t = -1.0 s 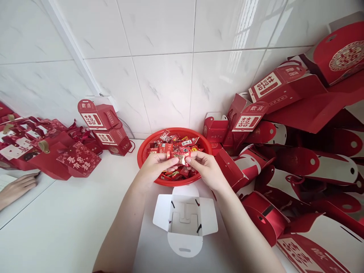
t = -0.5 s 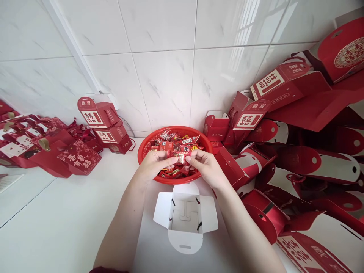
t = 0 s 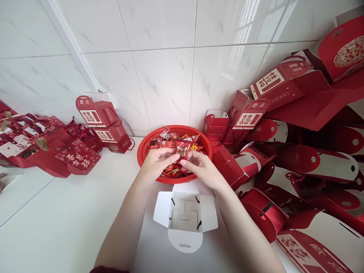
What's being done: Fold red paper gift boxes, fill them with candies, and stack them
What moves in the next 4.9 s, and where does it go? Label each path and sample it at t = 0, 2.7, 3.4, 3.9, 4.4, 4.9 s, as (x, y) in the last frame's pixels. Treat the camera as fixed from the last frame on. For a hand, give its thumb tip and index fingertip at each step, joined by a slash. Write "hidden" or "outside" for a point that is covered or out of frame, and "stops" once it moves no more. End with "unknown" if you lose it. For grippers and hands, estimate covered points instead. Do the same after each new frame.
red candy packet with gold emblem: (183, 152) (183, 225) stops
red and white patterned candy packet: hidden hidden hidden (174, 155) (189, 165) (190, 163)
left hand: (181, 156)/(183, 153) (149, 160)/(149, 164) (157, 159)/(155, 154) (176, 153)/(174, 149) (192, 164)/(190, 166) (192, 167)/(191, 165)

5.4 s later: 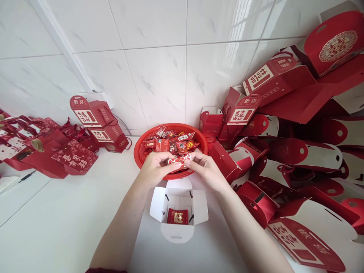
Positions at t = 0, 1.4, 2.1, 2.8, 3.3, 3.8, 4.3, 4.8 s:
open gift box with white interior: (179, 208) (178, 217) (193, 201) (190, 202) (185, 205) stops
red and white patterned candy packet: (181, 160) (196, 160) (206, 175) (188, 207) (184, 209) (180, 211) stops
left hand: (182, 164)/(179, 167) (178, 190)/(176, 199) (180, 196)/(173, 202) (174, 192)/(167, 197) (174, 190)/(166, 197) (155, 163)/(152, 168) (151, 164)/(157, 161) (158, 166)/(164, 159)
right hand: (186, 161)/(185, 164) (195, 164)/(193, 158) (210, 168)/(206, 170) (196, 197)/(192, 204) (191, 211)/(189, 217) (195, 177)/(190, 184) (204, 168)/(198, 173) (204, 166)/(199, 172)

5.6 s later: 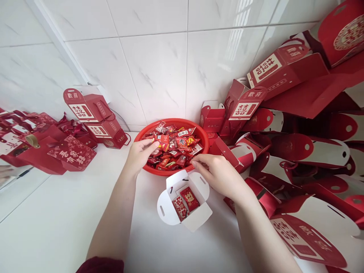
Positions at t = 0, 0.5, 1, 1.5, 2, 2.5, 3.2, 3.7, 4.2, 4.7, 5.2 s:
small red and yellow candy: (156, 146) (184, 156) (182, 160) (183, 160) (183, 158) (183, 157) (178, 156) stops
left hand: (160, 144)/(160, 145) (181, 158)/(175, 166) (175, 153)/(182, 166) (180, 158)/(175, 162) (180, 156)/(174, 163) (180, 156)/(178, 168) (175, 152)/(174, 155) (173, 150)/(174, 154) (176, 155)/(175, 153) (180, 159)/(177, 158) (183, 163)/(177, 165)
right hand: (196, 162)/(193, 169) (186, 159)/(187, 166) (188, 164)/(186, 157) (185, 167)/(184, 158) (185, 162)/(184, 158) (184, 163)/(185, 159) (182, 159)/(184, 160) (182, 160)/(184, 161) (183, 160)/(184, 161) (182, 158)/(183, 156) (182, 159)/(184, 159)

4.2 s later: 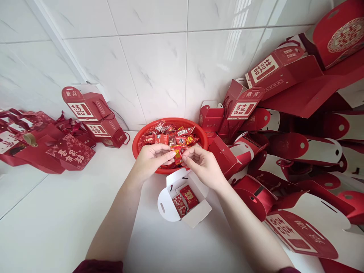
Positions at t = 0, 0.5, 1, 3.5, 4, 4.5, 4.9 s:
open gift box with white interior: (184, 198) (184, 198) (184, 198) (186, 210) (185, 212) (183, 210) (179, 208)
small red and yellow candy: (178, 155) (178, 152) (180, 153) hidden hidden (172, 209) (172, 209)
left hand: (176, 153)/(175, 152) (181, 157)/(177, 156) (183, 160)/(177, 162) (173, 207)/(166, 229) (173, 218)/(162, 238) (167, 212)/(155, 227) (162, 206)/(148, 219)

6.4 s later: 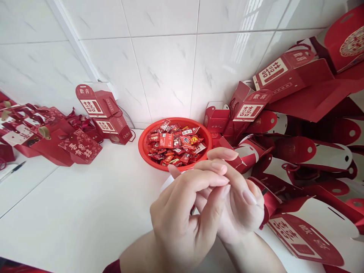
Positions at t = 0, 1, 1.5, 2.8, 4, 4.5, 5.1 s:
left hand: (217, 188)/(228, 183) (213, 189)/(226, 187) (212, 186)/(222, 181) (217, 190)/(227, 181) (217, 186)/(223, 180) (217, 182)/(229, 182) (210, 183)/(223, 186)
right hand: (249, 177)/(219, 167) (221, 194)/(227, 183) (222, 193)/(235, 183) (221, 195)/(229, 186) (218, 196)/(234, 182) (219, 193)/(236, 181) (219, 193)/(235, 180)

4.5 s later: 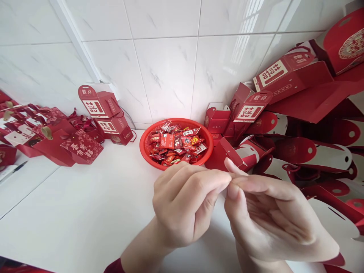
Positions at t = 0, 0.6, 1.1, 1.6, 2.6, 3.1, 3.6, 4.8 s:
left hand: (220, 181)/(231, 181) (214, 181)/(226, 184) (211, 188)/(223, 191) (208, 188)/(218, 196) (213, 191)/(224, 197) (180, 158)/(180, 168) (164, 151)/(167, 148) (167, 147)/(165, 151)
right hand: (222, 192)/(239, 179) (222, 191)/(238, 178) (225, 192)/(216, 197) (226, 189)/(219, 193) (237, 206)/(226, 205) (241, 177)/(241, 165) (194, 205)/(197, 205) (200, 163)/(195, 158)

